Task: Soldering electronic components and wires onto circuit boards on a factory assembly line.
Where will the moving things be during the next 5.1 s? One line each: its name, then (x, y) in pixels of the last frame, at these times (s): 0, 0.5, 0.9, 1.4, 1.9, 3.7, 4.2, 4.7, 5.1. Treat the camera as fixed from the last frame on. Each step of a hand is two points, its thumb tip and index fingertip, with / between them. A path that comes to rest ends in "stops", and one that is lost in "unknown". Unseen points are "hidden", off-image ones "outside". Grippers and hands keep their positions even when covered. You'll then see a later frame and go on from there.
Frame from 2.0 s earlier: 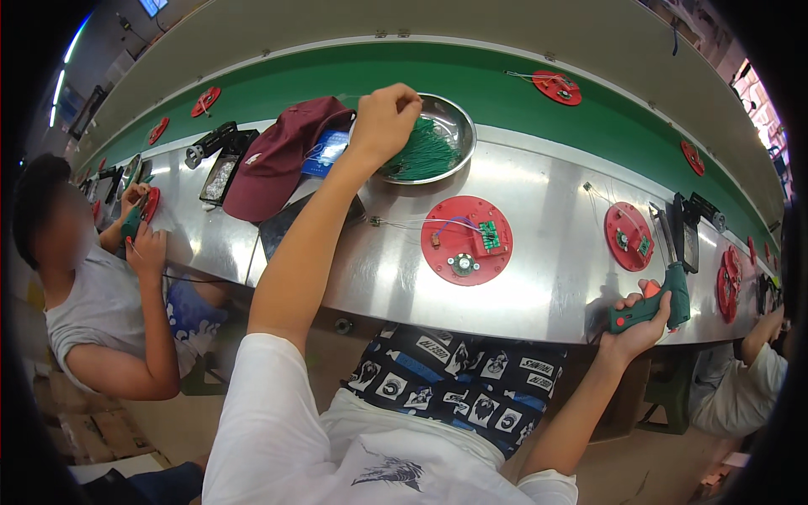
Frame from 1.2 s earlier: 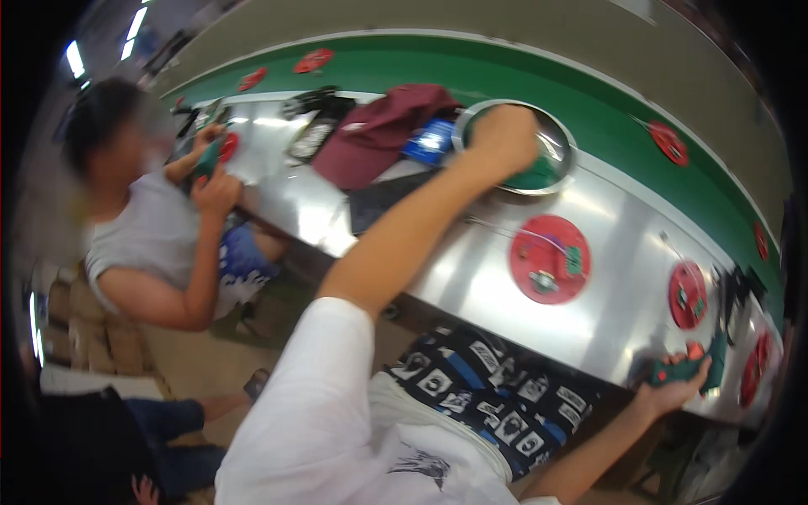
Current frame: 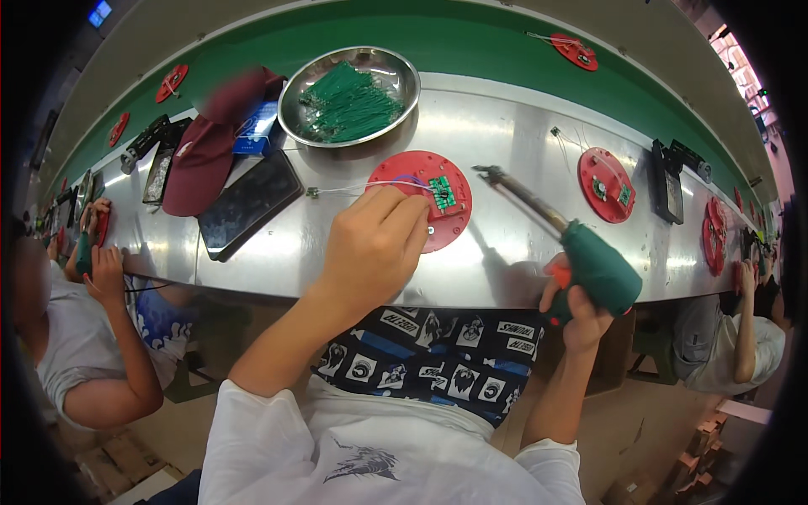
green soldering gun: (591, 259) (562, 266) (585, 256) (569, 262) (602, 238) (677, 273) (565, 267) (575, 260) (635, 259)
thin green wire: (429, 202) (429, 199) (433, 196) (432, 199) (431, 196) (395, 174) (427, 192) stops
left hand: (425, 218)/(426, 208) (418, 217)/(418, 206) (418, 216)/(421, 204) (418, 217)/(419, 206) (418, 217)/(420, 205) (378, 179)/(374, 161) (415, 204)/(417, 195) stops
right hand: (573, 289)/(575, 242) (546, 300)/(546, 260) (564, 290)/(566, 246) (548, 299)/(552, 256) (593, 266)/(581, 231) (662, 295)/(640, 256) (540, 301)/(544, 267) (557, 296)/(555, 253) (616, 290)/(614, 240)

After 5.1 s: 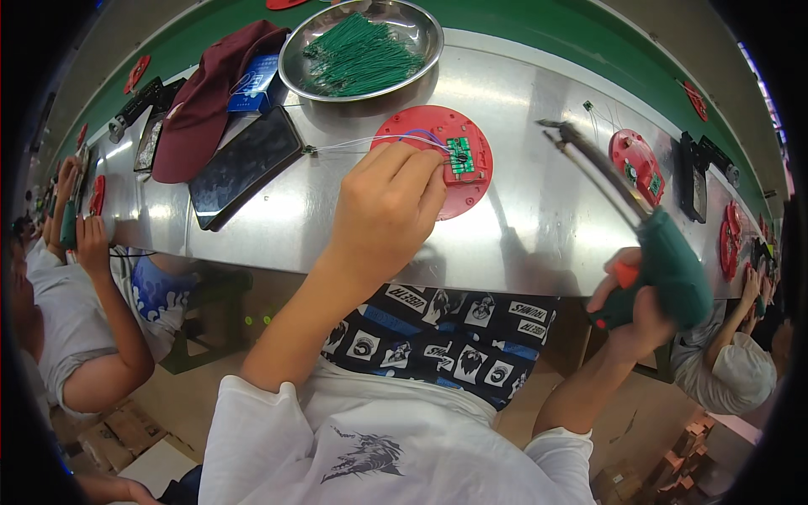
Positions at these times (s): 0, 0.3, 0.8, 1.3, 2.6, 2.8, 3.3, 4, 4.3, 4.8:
green soldering gun: (669, 259) (757, 286) (695, 235) (688, 226) (695, 251) (696, 248) (695, 248) (696, 242) (688, 245) (607, 243)
red disc with circuit board, blue and white wires: (434, 160) (434, 160) (434, 160) (453, 178) (646, 72) stops
red disc with circuit board, orange connector: (285, 3) (285, 3) (285, 3) (285, 3) (569, 73) (478, 161) (439, 155) stops
thin green wire: hidden hidden hidden hidden hidden hidden hidden (381, 16) (406, 42) (446, 153)
left hand: (436, 170)/(437, 161) (434, 173)/(436, 164) (428, 175)/(431, 162) (475, 207)/(475, 135) (535, 44)/(547, 38) (463, 154)/(472, 139) (396, 70)/(393, 67) (381, 19)/(381, 14) (397, 35)/(402, 26) (434, 169)/(434, 161)
right hand: (648, 291)/(647, 234) (731, 317)/(713, 260) (691, 249)/(670, 227) (684, 244)/(662, 235) (690, 258)/(673, 240) (691, 254)/(673, 238) (692, 252)/(672, 237) (689, 255)/(672, 234) (673, 262)/(657, 229) (577, 275)/(580, 232)

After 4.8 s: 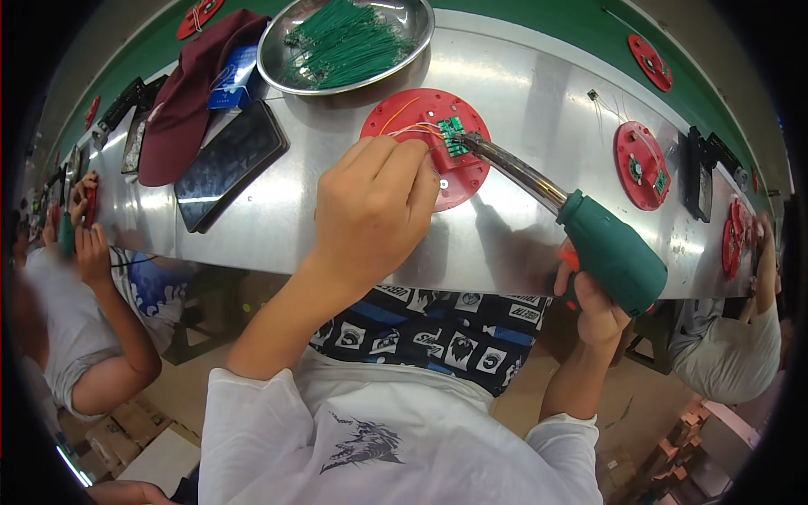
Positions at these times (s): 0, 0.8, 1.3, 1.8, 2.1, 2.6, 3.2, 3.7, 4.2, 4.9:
green soldering gun: (606, 245) (634, 225) (631, 227) (617, 238) (615, 232) (621, 237) (645, 226) (697, 231) stops
thin green wire: (434, 146) (435, 145) (385, 124) (444, 142) (444, 143) (444, 143) (443, 141) hidden hidden hidden
left hand: (422, 163)/(421, 156) (425, 163)/(420, 162) (381, 148)/(388, 117) (426, 155)/(432, 144) (429, 156)/(433, 147) (427, 163)/(434, 151) (424, 171)/(434, 154) (425, 172)/(434, 156) (317, 97)/(333, 63) (393, 84)/(415, 48)
right hand: (572, 277)/(578, 232) (618, 258)/(606, 201) (613, 262)/(604, 203) (589, 279)/(591, 220) (589, 275)/(587, 221) (595, 277)/(594, 223) (625, 263)/(610, 213) (686, 251)/(663, 220) (693, 244)/(674, 221) (695, 238)/(674, 218)

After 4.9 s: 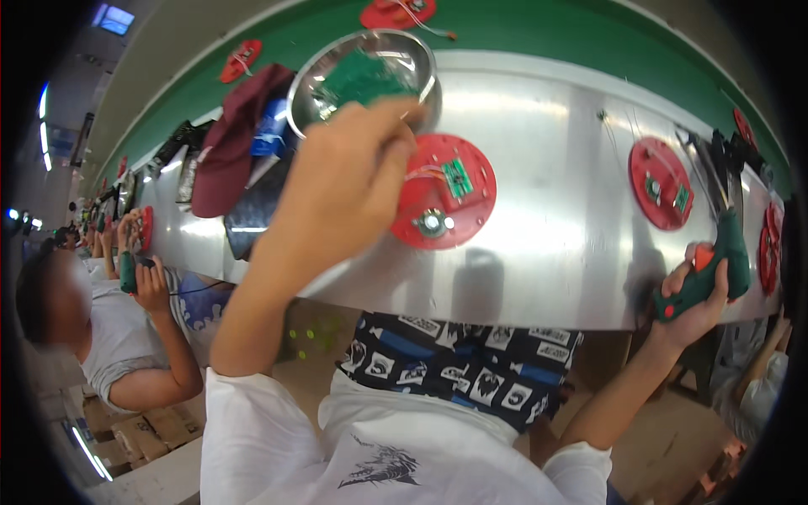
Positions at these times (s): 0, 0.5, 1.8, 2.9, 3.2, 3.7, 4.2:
green soldering gun: (730, 250) (735, 267) (728, 285) (736, 266) stops
red disc with circuit board, orange connector: (438, 191) (457, 189) (684, 61) stops
red disc with circuit board, orange connector: (398, 13) (398, 13) (538, 196) (509, 186) stops
left hand: (401, 138)/(418, 101) (477, 216)/(455, 158) (528, 159)/(532, 160) (393, 88)/(391, 82) (392, 78)/(388, 72) (394, 87)/(390, 87) (395, 84)/(391, 78)
right hand: (726, 264)/(704, 244) (729, 278)/(712, 257) (722, 292)/(704, 278) (728, 277)/(711, 257) stops

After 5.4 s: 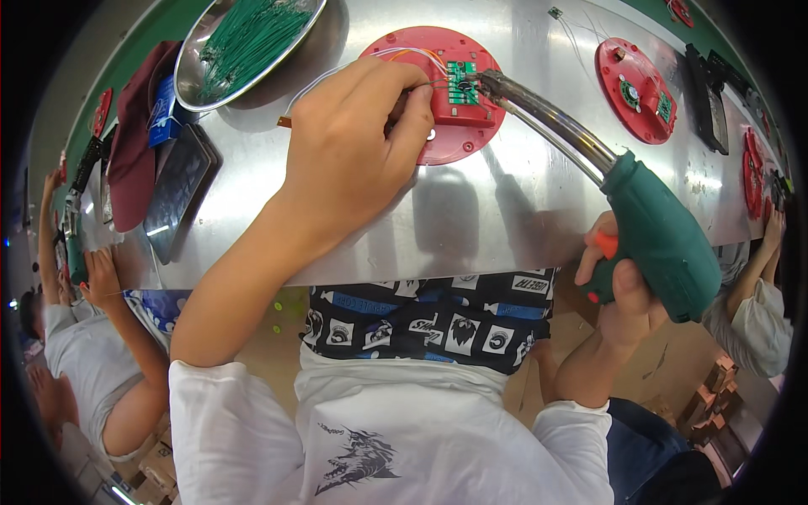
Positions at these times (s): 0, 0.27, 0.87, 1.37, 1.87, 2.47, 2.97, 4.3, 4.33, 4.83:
green soldering gun: (656, 227) (646, 205) (668, 194) (663, 195) (665, 197) (659, 196) (696, 211) (732, 217) stops
red disc with circuit board, orange connector: (436, 95) (436, 95) (436, 95) (436, 95) (436, 95) (436, 95) (436, 95) outside outside hidden
left hand: (425, 91)/(422, 84) (420, 88)/(419, 77) (420, 91)/(415, 81) (422, 89)/(419, 81) (418, 98)/(425, 82) (421, 106)/(420, 95) (418, 108)/(422, 89) outside outside outside
right hand: (621, 269)/(619, 201) (618, 250)/(611, 189) (646, 233)/(635, 169) (636, 240)/(629, 173) (639, 242)/(632, 174) (633, 244)/(628, 177) (670, 256)/(646, 196) (724, 226)/(709, 200) (724, 230)/(710, 202) (728, 222)/(709, 194)

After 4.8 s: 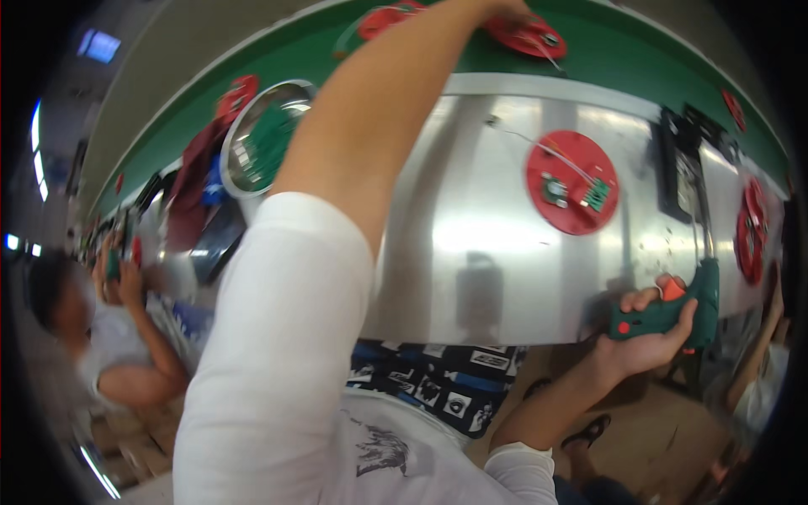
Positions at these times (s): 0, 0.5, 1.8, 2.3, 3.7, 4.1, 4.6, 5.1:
green soldering gun: (703, 298) (700, 282) (698, 271) (526, 327) (527, 284) (524, 290) (488, 313) (482, 298)
red disc with circuit board, orange and white wires: (525, 35) (356, 239) (332, 233) stops
thin green wire: hidden hidden (260, 109) (330, 233) (339, 230) (295, 210) (338, 232) (338, 231)
left hand: (527, 24)/(507, 14) (345, 227)/(377, 208) (255, 111)/(258, 104) (321, 241)/(322, 231) (332, 235)/(332, 227) (298, 230)/(297, 210) (329, 240)/(329, 230) (329, 239)/(330, 230)
right hand: (693, 305)/(671, 279) (693, 283)/(671, 267) (690, 281)/(669, 261) (489, 359)/(504, 294) (499, 323)/(512, 259) (491, 330)/(507, 265) (455, 350)/(470, 296) (453, 337)/(469, 289)

